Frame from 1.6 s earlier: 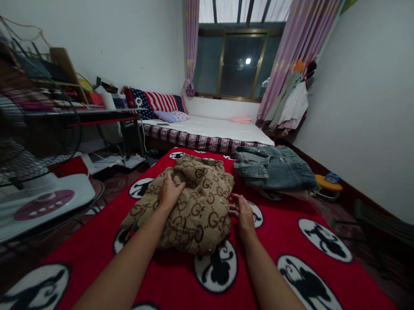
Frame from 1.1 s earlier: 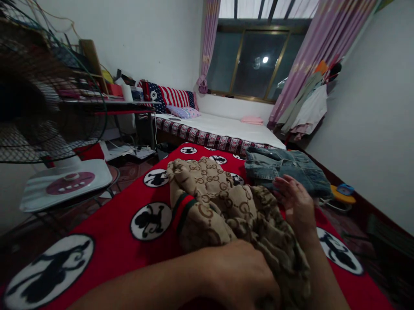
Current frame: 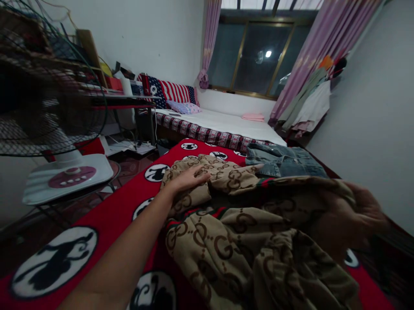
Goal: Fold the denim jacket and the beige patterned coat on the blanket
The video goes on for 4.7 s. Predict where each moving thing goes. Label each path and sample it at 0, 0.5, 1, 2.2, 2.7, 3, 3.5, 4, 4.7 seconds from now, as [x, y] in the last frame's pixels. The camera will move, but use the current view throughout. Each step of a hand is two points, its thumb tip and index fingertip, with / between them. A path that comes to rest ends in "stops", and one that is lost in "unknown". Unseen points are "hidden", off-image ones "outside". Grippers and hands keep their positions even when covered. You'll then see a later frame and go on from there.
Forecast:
beige patterned coat: [246, 224] [235, 229] [236, 225] [226, 246] [216, 182] [208, 195] [208, 199] [218, 206] [219, 204]
left hand: [209, 177]/[204, 166] [201, 185]/[196, 177] [203, 184]/[202, 166] [171, 223]/[170, 222] [173, 196]/[170, 191] [203, 198]/[195, 199] [188, 181]/[187, 179] [133, 179]/[139, 167] [177, 243]/[198, 206]
right hand: [317, 185]/[327, 182] [322, 186]/[312, 172] outside/[189, 256] [311, 271]/[299, 274] [271, 128]/[272, 106] [233, 226]/[237, 200] [233, 222]/[237, 221] [368, 279]/[355, 254] [253, 276]/[248, 220]

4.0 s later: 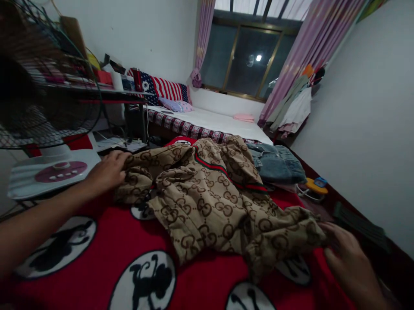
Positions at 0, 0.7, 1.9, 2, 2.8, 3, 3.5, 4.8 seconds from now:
beige patterned coat: [210, 194] [211, 194] [226, 207] [228, 208] [226, 205] [230, 209] [225, 203] [221, 205]
folded clothes stack topped by a denim jacket: [276, 164] [276, 164] [276, 164] [276, 164] [265, 158] [265, 159] [265, 157] [266, 155]
left hand: [130, 172]/[135, 160] [172, 228]/[192, 196] [244, 189]/[257, 169] [249, 195]/[256, 183] [242, 202]/[238, 203] [242, 201]/[239, 202] [243, 203]/[240, 204] [244, 200]/[241, 200]
right hand: [325, 245]/[318, 228] [239, 252]/[236, 207] [329, 249]/[293, 219] [303, 214]/[289, 196] [255, 173]/[258, 156] [261, 182]/[261, 161] [263, 167]/[260, 157] [256, 166]/[263, 158]

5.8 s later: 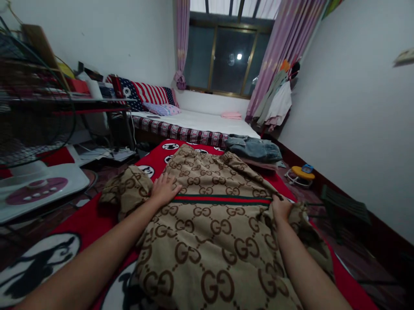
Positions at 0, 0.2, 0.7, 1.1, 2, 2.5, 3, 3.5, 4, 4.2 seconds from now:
beige patterned coat: [213, 215] [213, 213] [214, 215] [211, 215] [210, 212] [231, 226] [234, 220] [227, 222] [225, 224] [223, 217]
left hand: [180, 185]/[173, 177] [181, 185]/[175, 177] [181, 184]/[175, 176] [182, 183]/[176, 175] [141, 214]/[155, 197] [226, 212]/[233, 210] [215, 174]/[205, 158] [211, 174]/[202, 161] [205, 172]/[199, 163] [195, 163]/[192, 155]
right hand: [275, 192]/[271, 192] [274, 193]/[270, 192] [271, 191]/[270, 193] [262, 189]/[265, 191] [279, 279]/[247, 253] [334, 262]/[318, 233] unknown

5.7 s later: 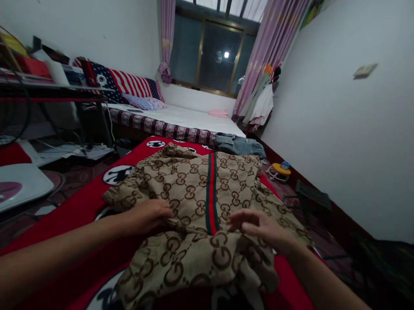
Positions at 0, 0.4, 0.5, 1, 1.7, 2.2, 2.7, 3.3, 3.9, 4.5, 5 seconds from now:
beige patterned coat: [204, 202] [196, 212] [195, 212] [197, 212] [189, 208] [197, 202] [197, 210] [198, 210] [196, 205] [195, 211] [195, 203]
right hand: [240, 225]/[231, 217] [251, 214]/[250, 196] [260, 227]/[246, 214] [260, 230]/[262, 239] [271, 224]/[264, 223] [271, 152]/[266, 145] [245, 201]/[248, 189] [269, 179]/[269, 179] [226, 195]/[220, 192] [242, 191]/[240, 185] [241, 137]/[238, 132]

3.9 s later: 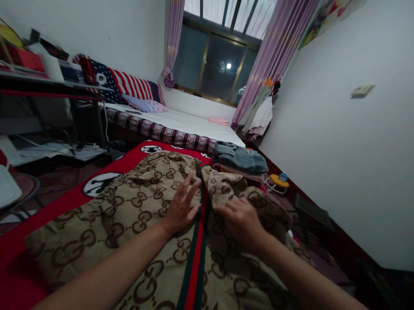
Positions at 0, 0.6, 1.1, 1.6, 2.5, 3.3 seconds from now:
left hand: [197, 204]/[203, 183] [193, 221]/[205, 216] [199, 211]/[194, 191] [199, 212]/[197, 194] stops
right hand: [226, 216]/[219, 211] [242, 209]/[240, 201] [247, 152]/[243, 146] [208, 163]/[205, 163] [263, 179]/[257, 178] [227, 195]/[231, 188]

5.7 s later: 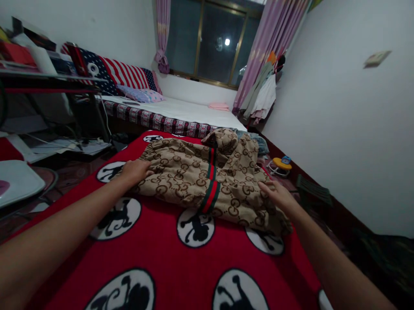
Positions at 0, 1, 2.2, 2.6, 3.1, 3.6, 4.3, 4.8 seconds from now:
left hand: [153, 172]/[149, 170] [151, 168]/[146, 170] [138, 189]/[149, 175] [121, 182]/[141, 180] [131, 191]/[144, 192] [186, 204]/[194, 188] stops
right hand: [258, 185]/[262, 187] [242, 171]/[243, 169] [238, 202]/[238, 189] [267, 213]/[264, 202] [263, 195]/[256, 193] [222, 201]/[221, 190] [226, 200]/[223, 191] [256, 187]/[259, 179]

